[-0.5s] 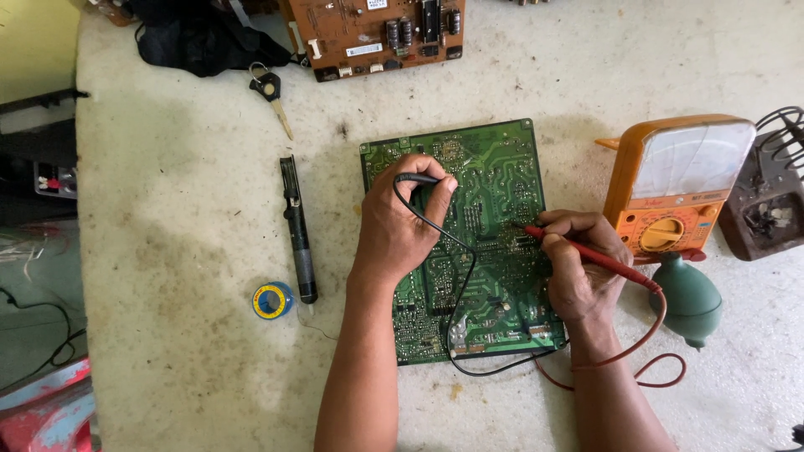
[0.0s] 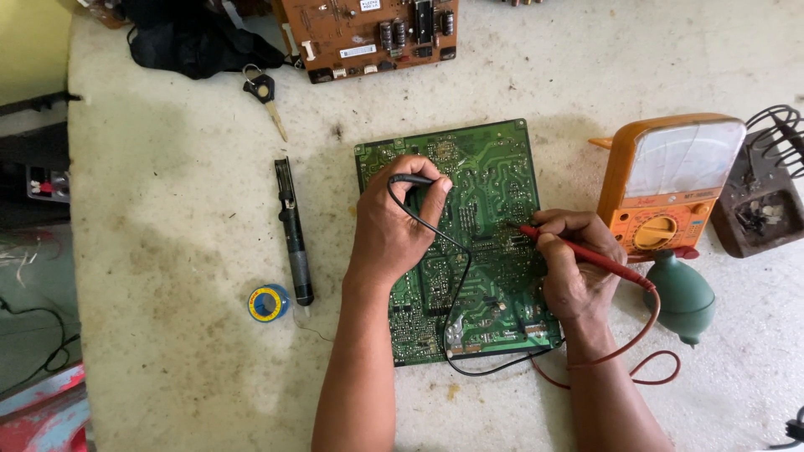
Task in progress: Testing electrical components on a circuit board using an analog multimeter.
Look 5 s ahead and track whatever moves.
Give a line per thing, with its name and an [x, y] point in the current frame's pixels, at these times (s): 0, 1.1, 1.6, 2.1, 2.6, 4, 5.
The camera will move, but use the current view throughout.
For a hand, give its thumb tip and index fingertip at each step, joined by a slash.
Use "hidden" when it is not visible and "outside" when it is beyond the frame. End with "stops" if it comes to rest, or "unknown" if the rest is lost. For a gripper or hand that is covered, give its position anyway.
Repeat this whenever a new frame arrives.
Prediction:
left hand: [448, 179]/[437, 183] [450, 178]/[437, 180] [441, 187]/[431, 187] [441, 204]/[431, 202] [442, 202]/[432, 200] [445, 177]/[434, 181] [448, 181]/[438, 183]

